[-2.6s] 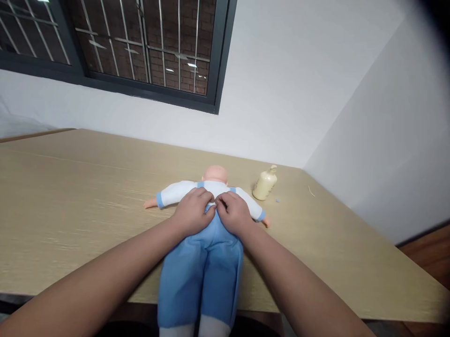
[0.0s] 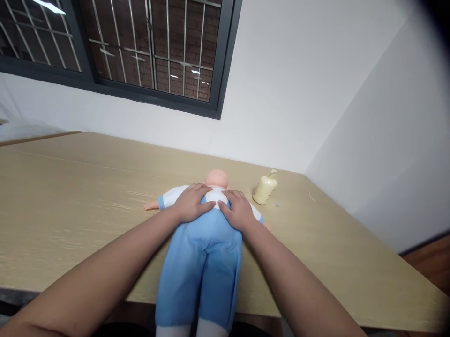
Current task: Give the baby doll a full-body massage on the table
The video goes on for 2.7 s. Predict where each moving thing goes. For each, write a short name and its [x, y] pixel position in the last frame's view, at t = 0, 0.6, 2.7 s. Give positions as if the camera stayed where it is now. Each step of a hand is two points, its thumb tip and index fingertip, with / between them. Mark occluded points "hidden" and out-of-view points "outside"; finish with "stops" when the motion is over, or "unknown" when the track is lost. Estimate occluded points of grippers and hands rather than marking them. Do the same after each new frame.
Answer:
baby doll in blue overalls: [207, 236] [207, 231] [216, 224]
left hand: [215, 202]/[214, 191] [203, 195]/[187, 212] unknown
right hand: [221, 202]/[222, 194] [222, 205]/[232, 191] [250, 195]/[222, 187]

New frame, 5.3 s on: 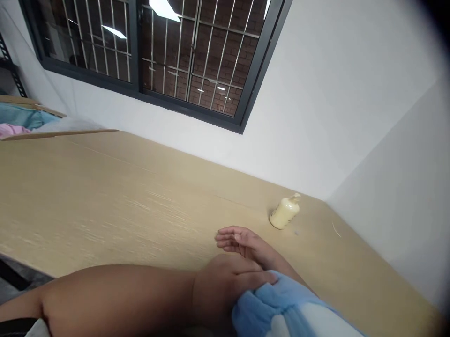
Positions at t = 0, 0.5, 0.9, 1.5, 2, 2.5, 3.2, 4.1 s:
baby doll in blue overalls: [288, 309] [266, 320] [270, 327] [270, 328] [268, 327] [267, 332] [275, 325] [268, 322]
right hand: [233, 235]/[221, 232] [228, 248]/[214, 243] [227, 248]/[214, 243] [227, 245]/[217, 242] [226, 246]/[217, 241] [225, 245]/[216, 240] [227, 243]/[218, 240] [224, 247]/[213, 247]

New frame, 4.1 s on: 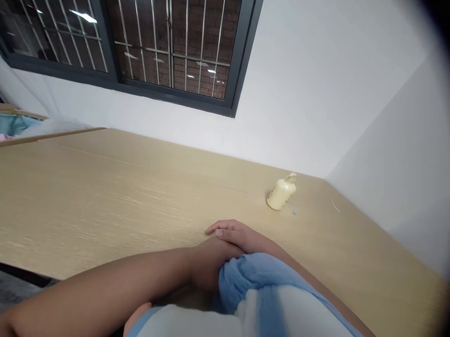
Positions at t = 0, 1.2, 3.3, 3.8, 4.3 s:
baby doll in blue overalls: [262, 300] [264, 303] [261, 261] [230, 222] [227, 222]
left hand: [242, 288]/[248, 281] [241, 288]/[248, 281] [243, 245]/[248, 227] [223, 203]/[223, 202] [222, 206]/[220, 205]

